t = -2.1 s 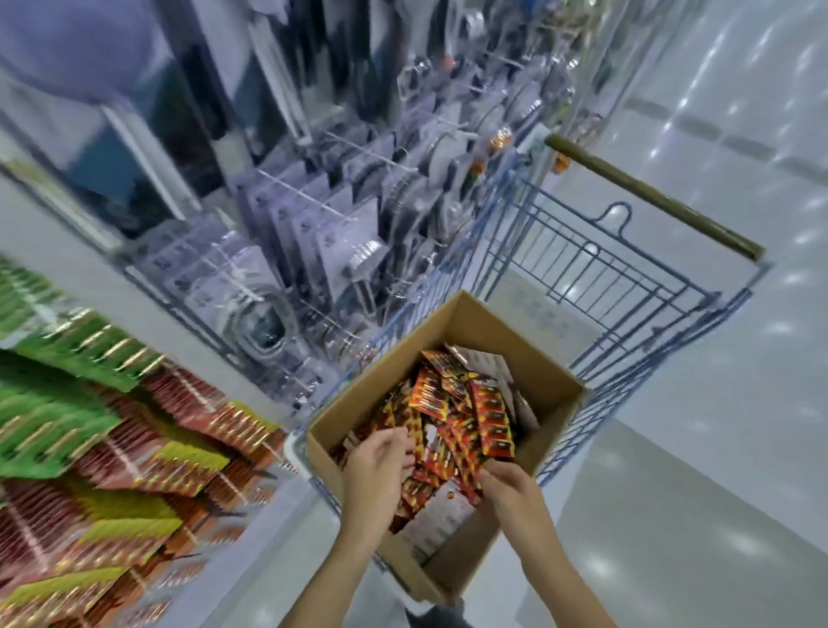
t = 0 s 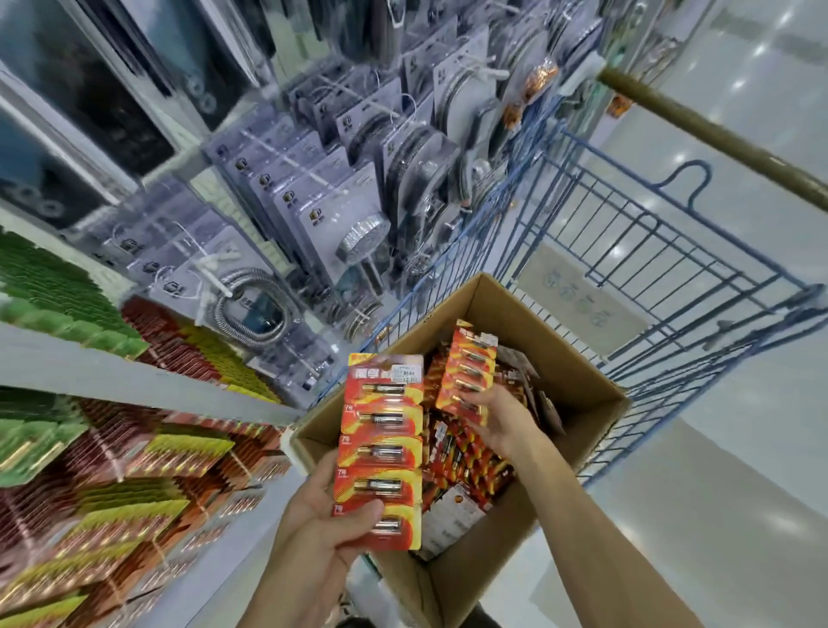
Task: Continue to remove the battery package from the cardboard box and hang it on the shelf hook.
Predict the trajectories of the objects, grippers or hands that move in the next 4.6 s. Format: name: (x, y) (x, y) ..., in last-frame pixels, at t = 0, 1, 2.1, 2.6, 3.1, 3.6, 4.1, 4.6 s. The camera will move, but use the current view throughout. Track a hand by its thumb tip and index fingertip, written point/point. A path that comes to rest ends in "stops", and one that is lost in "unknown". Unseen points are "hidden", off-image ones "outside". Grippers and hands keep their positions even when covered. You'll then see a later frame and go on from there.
red and yellow battery pack: (379, 451) outside hidden hidden hidden hidden hidden hidden
red and yellow battery pack: (467, 373) outside hidden hidden hidden hidden hidden hidden
right hand: (458, 404)/(464, 383) outside unknown

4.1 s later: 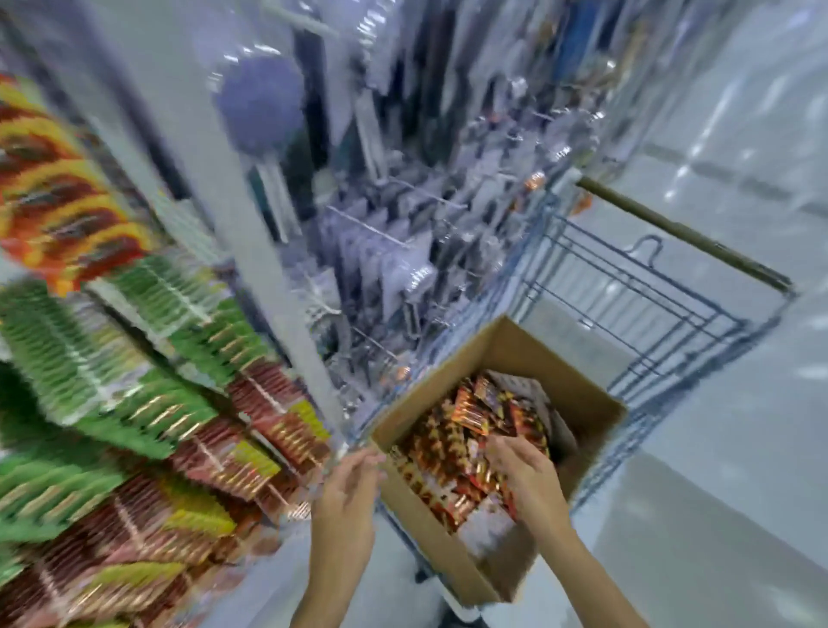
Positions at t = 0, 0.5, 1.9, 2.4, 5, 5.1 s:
red and yellow battery pack: hidden hidden (437, 472) (425, 452) outside outside
red and yellow battery pack: hidden hidden hidden (489, 400) hidden (10, 454)
left hand: (379, 452)/(392, 448) (457, 410)/(452, 421) (446, 471)/(425, 468) (429, 474)/(411, 449) unknown
right hand: (496, 438)/(488, 450) (557, 459)/(552, 462) unknown

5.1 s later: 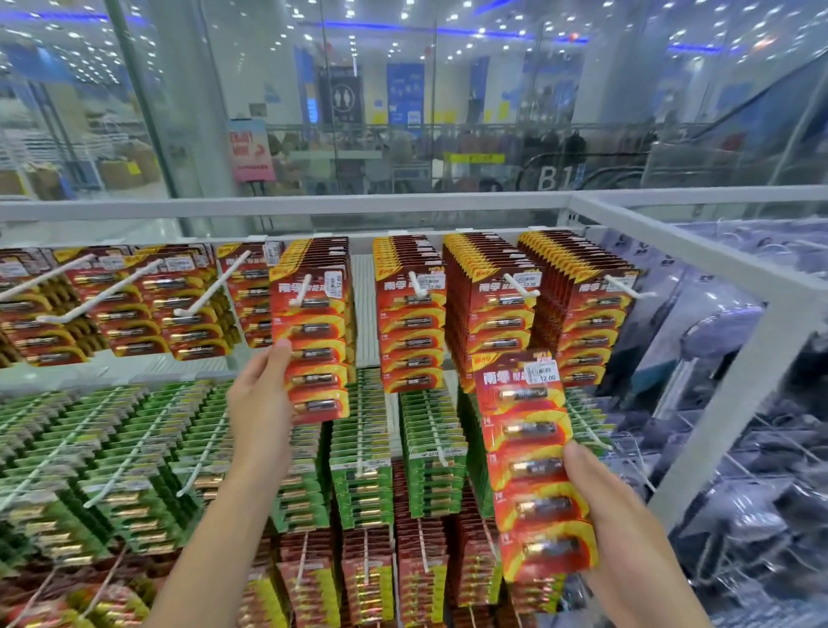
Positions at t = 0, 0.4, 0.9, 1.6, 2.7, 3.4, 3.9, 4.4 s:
red and yellow battery pack: (533, 464) (545, 384) (653, 373) (600, 349) (570, 338) hidden hidden hidden
left hand: (287, 341)/(299, 337) (300, 338)/(309, 338) (302, 339)/(308, 342) (295, 339)/(305, 342) outside outside outside outside
right hand: (573, 408)/(538, 399) (584, 371)/(550, 364) (697, 372)/(657, 362) (636, 344)/(609, 347) outside outside outside outside

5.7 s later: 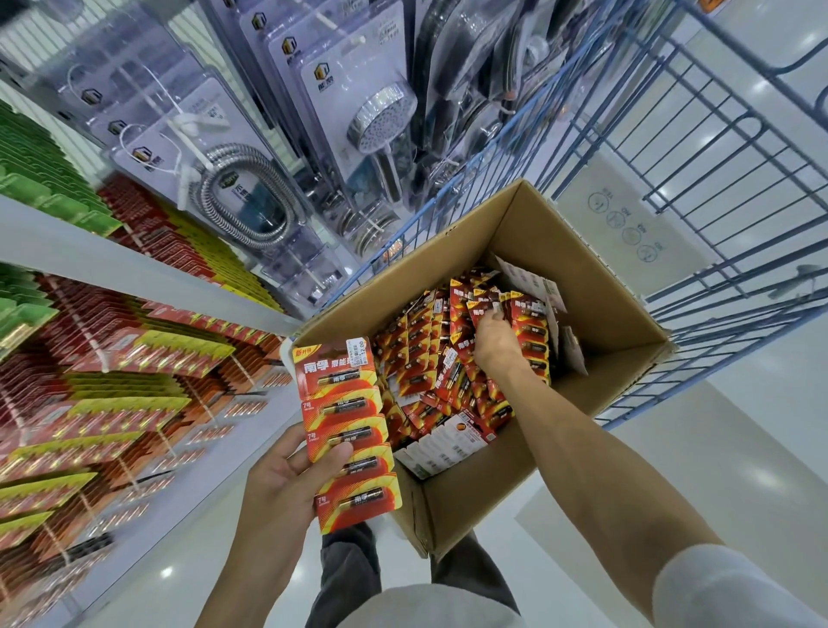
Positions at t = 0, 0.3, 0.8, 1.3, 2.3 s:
red and yellow battery pack: (345, 434) (362, 434) (352, 445) (352, 450) outside
red and yellow battery pack: (481, 350) (479, 349) (484, 356) (476, 375) (208, 408)
left hand: (345, 443)/(332, 419) (362, 444)/(347, 417) (351, 454)/(337, 432) (351, 460)/(337, 435) outside
right hand: (482, 345)/(495, 305) (479, 351)/(472, 320) (473, 354)/(473, 339) (460, 380)/(471, 328) (212, 365)/(201, 334)

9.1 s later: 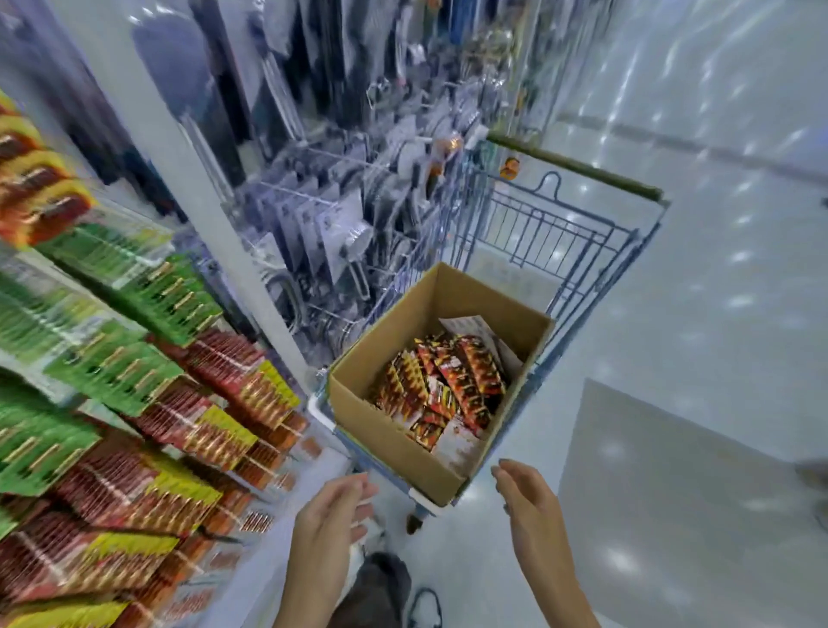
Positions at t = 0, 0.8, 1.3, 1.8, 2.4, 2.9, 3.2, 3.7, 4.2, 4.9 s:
red and yellow battery pack: hidden hidden (399, 392) (387, 376) (346, 364) (351, 356) (324, 367) (164, 462) outside hidden
red and yellow battery pack: hidden hidden hidden (417, 370) (412, 370) (421, 340) (409, 326) (277, 360) (19, 408) outside
left hand: (356, 475)/(373, 479) (380, 355)/(380, 376) (408, 363)/(388, 393) (391, 359)/(382, 363) (337, 346)/(346, 352) (334, 339)/(346, 338) (286, 355)/(307, 339) (73, 469)/(107, 436) outside unknown
right hand: (496, 466)/(494, 461) (470, 369)/(467, 368) (478, 370)/(476, 370) (421, 390)/(430, 395) (406, 402)/(422, 393) (429, 371)/(428, 336) (422, 334)/(403, 312) (284, 335)/(261, 337) outside outside

